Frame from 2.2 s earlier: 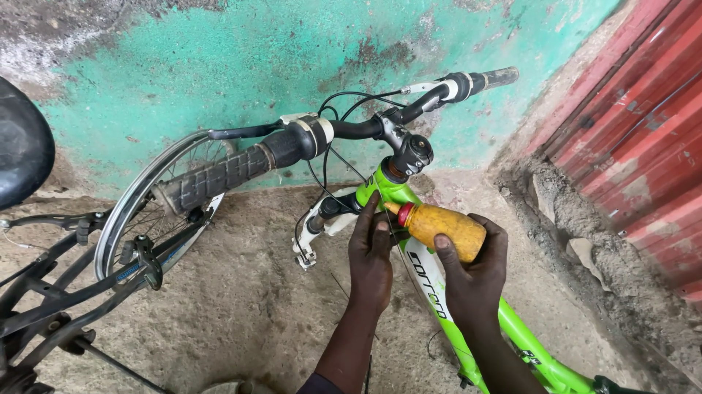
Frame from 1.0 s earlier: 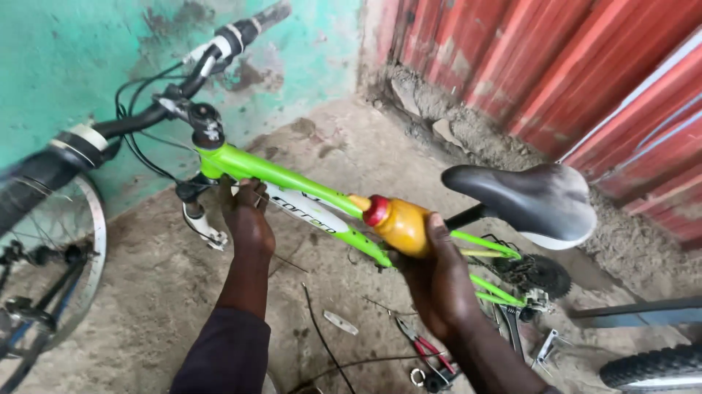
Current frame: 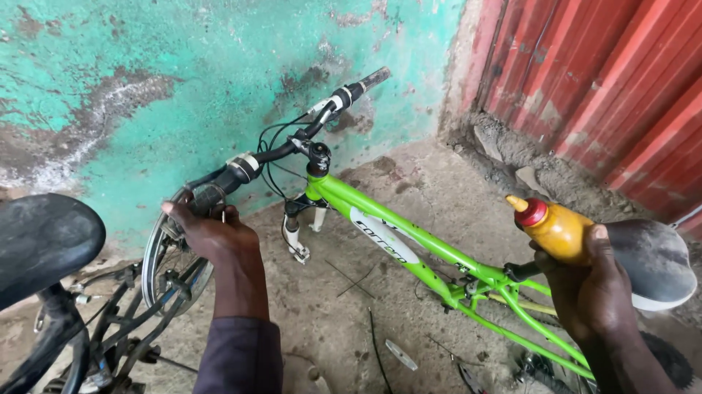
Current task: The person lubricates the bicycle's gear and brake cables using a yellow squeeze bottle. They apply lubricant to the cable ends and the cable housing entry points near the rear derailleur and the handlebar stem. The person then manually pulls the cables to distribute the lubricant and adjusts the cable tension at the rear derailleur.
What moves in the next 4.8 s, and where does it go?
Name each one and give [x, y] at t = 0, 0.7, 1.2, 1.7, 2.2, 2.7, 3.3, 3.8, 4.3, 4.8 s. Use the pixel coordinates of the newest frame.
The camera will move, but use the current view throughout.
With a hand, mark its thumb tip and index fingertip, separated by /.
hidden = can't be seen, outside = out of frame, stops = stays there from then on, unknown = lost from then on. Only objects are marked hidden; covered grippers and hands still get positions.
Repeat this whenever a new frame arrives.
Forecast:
yellow squeeze bottle with red cap: [557, 231] [551, 222] [406, 224] [317, 172] [312, 180] [321, 192] [337, 213] [349, 226] [361, 235] [370, 242]
thin steel inner cable: [290, 172] [290, 172] [301, 177] [302, 193] [311, 200] [319, 211] [340, 234] [348, 246] [363, 258] [373, 269]
left hand: [164, 208]/[189, 190] [236, 217]/[245, 218] [302, 172]/[291, 161] [299, 193]/[293, 180] [310, 200]/[305, 188] [319, 214]/[314, 202] [340, 237]/[335, 224] [349, 248]/[345, 235] [363, 261]/[361, 247] [375, 273]/[374, 260]
right hand: [602, 226]/[565, 217] [601, 223]/[570, 215] [476, 243]/[453, 240] [328, 173]/[352, 160] [321, 185]/[344, 166] [335, 197]/[357, 180] [362, 223]/[382, 206] [383, 240]/[398, 224] [396, 257]/[412, 240] [407, 269]/[424, 253]

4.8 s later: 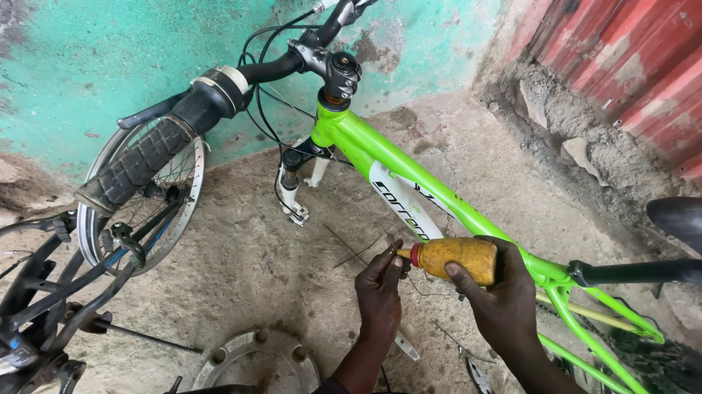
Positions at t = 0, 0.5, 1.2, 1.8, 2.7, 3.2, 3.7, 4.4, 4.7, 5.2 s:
yellow squeeze bottle with red cap: [454, 259] [471, 283] [507, 352] [508, 340] [498, 331] [493, 327] stops
thin steel inner cable: [398, 257] [413, 276] [419, 279] [407, 250] [296, 104] [290, 104] [345, 195] [576, 354] outside [472, 380]
left hand: [397, 260]/[397, 242] [415, 281]/[415, 264] [429, 291]/[424, 286] [409, 269]/[400, 258] [290, 84]/[281, 80] [266, 97]/[267, 94] [320, 150]/[325, 161] [572, 328]/[580, 324] outside [484, 386]/[486, 390]
right hand: [451, 268]/[476, 246] [467, 291]/[493, 268] [523, 365]/[496, 338] [498, 351]/[519, 336] unknown

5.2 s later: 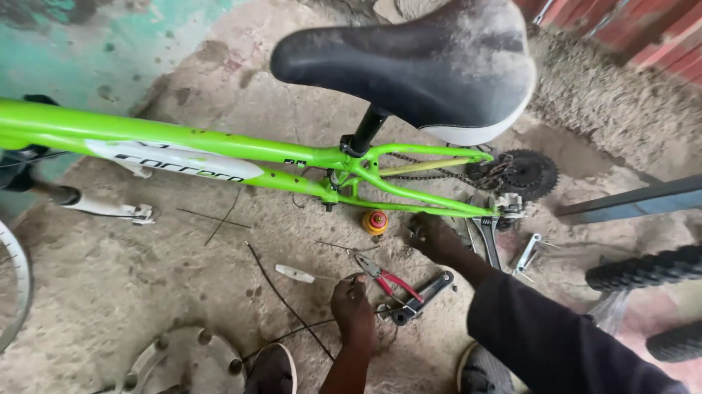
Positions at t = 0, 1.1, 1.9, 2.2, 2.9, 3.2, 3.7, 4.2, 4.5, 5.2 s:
yellow squeeze bottle with red cap: [375, 222] outside hidden hidden hidden hidden hidden hidden hidden hidden
thin steel inner cable: [349, 279] [504, 334] [462, 310] [440, 297] [207, 318] [316, 285] [312, 324] [224, 380] [256, 372] [254, 355]
long black cable housing: [305, 327] [497, 391] [423, 338] [381, 337] hidden hidden hidden hidden hidden hidden
small metal cable ferrule: hidden hidden hidden hidden hidden hidden hidden outside [223, 379] [228, 353]
left hand: [358, 279]/[365, 280] [532, 340]/[531, 338] [467, 296]/[472, 296] [425, 279]/[436, 272] [213, 349]/[238, 331] outside/[328, 385] outside/[173, 375] outside/[188, 362] outside/[210, 371] [183, 368]/[204, 324]
right hand: [406, 237]/[411, 227] outside outside [451, 315]/[441, 302] [239, 334]/[222, 301] [320, 356]/[343, 286] [351, 349]/[350, 323] outside/[251, 383] [266, 387]/[271, 376] [263, 366]/[265, 358]

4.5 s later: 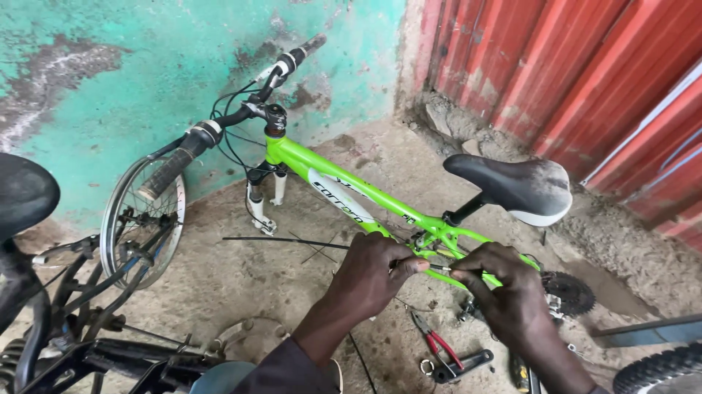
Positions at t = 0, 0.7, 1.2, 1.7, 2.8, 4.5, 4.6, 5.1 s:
thin steel inner cable: [448, 269] [448, 263] [457, 252] [443, 245] [434, 251] hidden [627, 263] [530, 282]
long black cable housing: [324, 244] [339, 237] [320, 237] [344, 223] [338, 237] [369, 273] [398, 290] [493, 297]
left hand: [429, 263]/[423, 268] [420, 259]/[421, 252] [411, 249]/[401, 258] [426, 242]/[426, 256] [429, 248]/[429, 254] [312, 227]/[317, 228] [308, 238]/[312, 232] [363, 270]/[361, 272]
right hand: [451, 276]/[453, 273] [450, 268]/[454, 264] [465, 263]/[462, 260] [451, 251]/[448, 255] [439, 253]/[440, 249] outside outside [539, 267]/[537, 269]

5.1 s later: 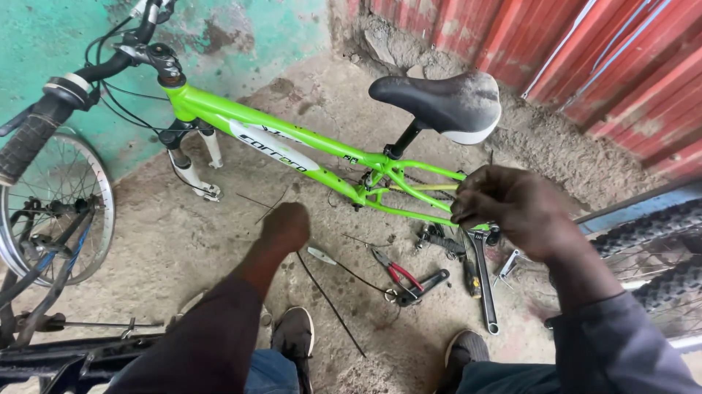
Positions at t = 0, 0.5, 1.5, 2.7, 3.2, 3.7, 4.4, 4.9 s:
thin steel inner cable: [458, 213] [450, 225] [433, 237] [379, 180] [362, 159] [366, 163] [373, 159] [386, 153]
long black cable housing: [335, 263] [333, 198] [342, 234] stops
small metal cable ferrule: hidden hidden hidden [350, 145] [336, 141] [357, 148] [366, 150] [381, 145]
left hand: [305, 226]/[305, 229] [340, 212]/[369, 220] [367, 251]/[365, 250] [341, 149]/[343, 142] [330, 145]/[333, 142] [348, 151]/[349, 145] [365, 153]/[359, 139] unknown
right hand: [466, 196]/[464, 199] [452, 216]/[454, 223] [436, 249]/[443, 250] [385, 177]/[394, 172] [372, 168]/[369, 163] [374, 169]/[373, 163] [377, 167]/[381, 164] [464, 172]/[479, 148]

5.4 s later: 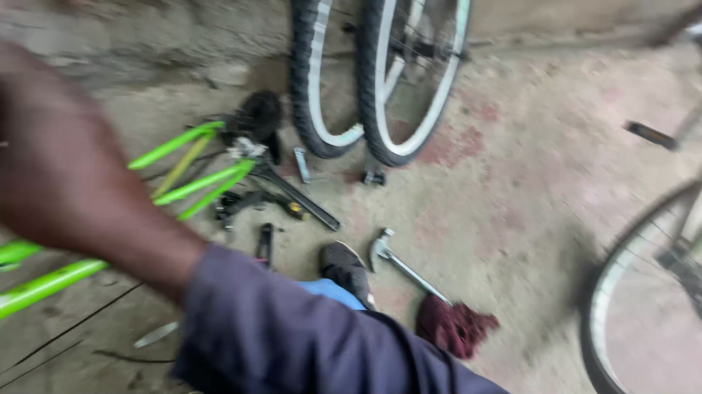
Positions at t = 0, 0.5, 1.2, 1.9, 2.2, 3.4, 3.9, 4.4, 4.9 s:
thin steel inner cable: outside outside outside outside outside outside outside outside [58, 114]
left hand: [46, 138]/[36, 131] outside outside unknown

